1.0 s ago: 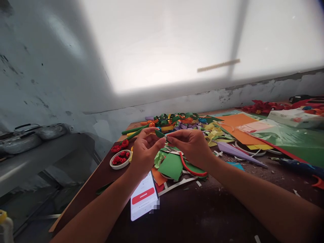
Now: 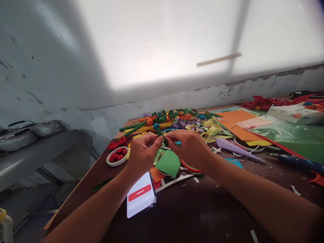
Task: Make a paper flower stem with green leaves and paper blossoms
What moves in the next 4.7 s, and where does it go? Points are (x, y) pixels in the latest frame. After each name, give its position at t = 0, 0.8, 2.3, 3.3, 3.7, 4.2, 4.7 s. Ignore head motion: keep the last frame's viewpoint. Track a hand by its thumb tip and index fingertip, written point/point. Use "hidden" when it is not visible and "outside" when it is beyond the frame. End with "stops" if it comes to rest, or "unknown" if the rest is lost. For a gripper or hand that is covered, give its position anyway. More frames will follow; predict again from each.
small dark green fringed paper piece: (165, 139) (164, 139) (166, 132) (162, 143) (161, 139) (163, 141) (164, 143)
left hand: (163, 137)/(162, 146) (164, 138)/(164, 146) (158, 138)/(161, 137) (161, 146)/(164, 146) (163, 144)/(163, 137) (163, 147)/(163, 137) (161, 149)/(162, 140)
right hand: (168, 139)/(163, 141) (167, 140)/(162, 141) (170, 133)/(172, 134) (164, 147)/(160, 141) (166, 140)/(166, 133) (165, 145)/(170, 137) (166, 149)/(168, 141)

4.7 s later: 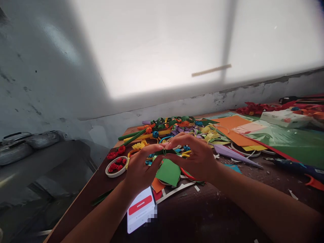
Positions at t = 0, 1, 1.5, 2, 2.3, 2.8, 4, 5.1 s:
small dark green fringed paper piece: (165, 152) (169, 156) (165, 153) (166, 152) (165, 156) (166, 156) (164, 155) (165, 158)
left hand: (162, 158)/(162, 149) (172, 161)/(168, 154) (169, 159)/(166, 152) (171, 157)/(168, 150) (171, 159)/(167, 156) (171, 158)/(168, 154) (167, 156)/(167, 156) (171, 159)/(161, 152)
right hand: (166, 158)/(168, 150) (173, 156)/(176, 153) (172, 154)/(174, 149) (173, 155)/(170, 149) (173, 156)/(171, 150) (173, 153)/(168, 144) (171, 154)/(162, 146) (170, 153)/(167, 140)

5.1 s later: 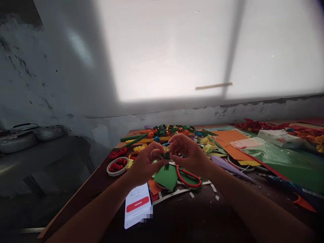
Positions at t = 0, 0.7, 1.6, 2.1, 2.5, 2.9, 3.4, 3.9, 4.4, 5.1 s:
small dark green fringed paper piece: (167, 161) (171, 164) (200, 201) (200, 201) (180, 167) (169, 150) (165, 150) (165, 153) (167, 153) hidden
left hand: (171, 162)/(163, 156) (171, 164)/(167, 159) (170, 167)/(167, 167) (191, 204)/(187, 201) unknown
right hand: (171, 157)/(170, 145) (172, 163)/(166, 149) (170, 167)/(165, 153) (176, 144)/(177, 143) (172, 151)/(172, 151) (169, 158)/(166, 152) (165, 157)/(170, 149) (171, 156)/(169, 154) (172, 156)/(166, 154) (175, 158)/(172, 160)

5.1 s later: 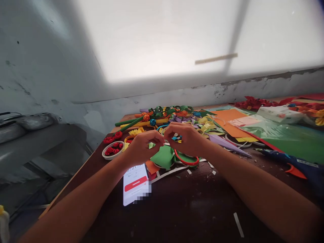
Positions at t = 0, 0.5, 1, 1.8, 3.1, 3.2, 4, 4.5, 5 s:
small dark green fringed paper piece: hidden hidden (161, 131) (162, 134) (163, 151) (164, 152) (161, 157) (160, 152) (160, 153)
left hand: (160, 144)/(164, 146) (172, 157)/(178, 156) (159, 137)/(157, 133) (162, 143)/(162, 137) (162, 149)/(162, 147) (163, 149)/(162, 147) (163, 152)/(163, 149) (163, 150)/(160, 146) (163, 148)/(160, 144)
right hand: (171, 139)/(167, 142) (170, 128)/(167, 126) (163, 131)/(164, 133) (161, 140)/(163, 140) (165, 149)/(166, 144) (164, 150)/(166, 145) (164, 152)/(166, 148) (161, 150)/(165, 144) (163, 148)/(163, 142)

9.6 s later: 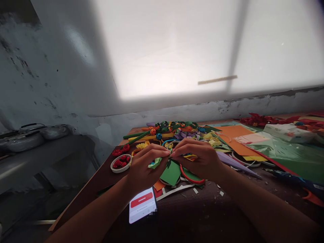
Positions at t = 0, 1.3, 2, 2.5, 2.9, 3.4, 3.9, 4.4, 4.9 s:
small dark green fringed paper piece: (169, 161) (169, 151) (169, 148) (168, 147) (169, 146) (167, 146) (166, 145) (167, 145) (169, 146)
left hand: (167, 159)/(171, 157) (168, 153)/(167, 155) (168, 154)/(170, 155) (166, 152)/(167, 155) (164, 153)/(169, 155) (166, 153)/(167, 152) (165, 152)/(165, 156) (164, 152)/(168, 151) (165, 153)/(169, 154)
right hand: (174, 159)/(172, 160) (173, 151)/(175, 152) (172, 148)/(172, 152) (172, 149)/(170, 150) (172, 151)/(171, 153) (170, 148)/(170, 150) (169, 150)/(173, 150) (170, 149)/(174, 150) (171, 147)/(174, 149)

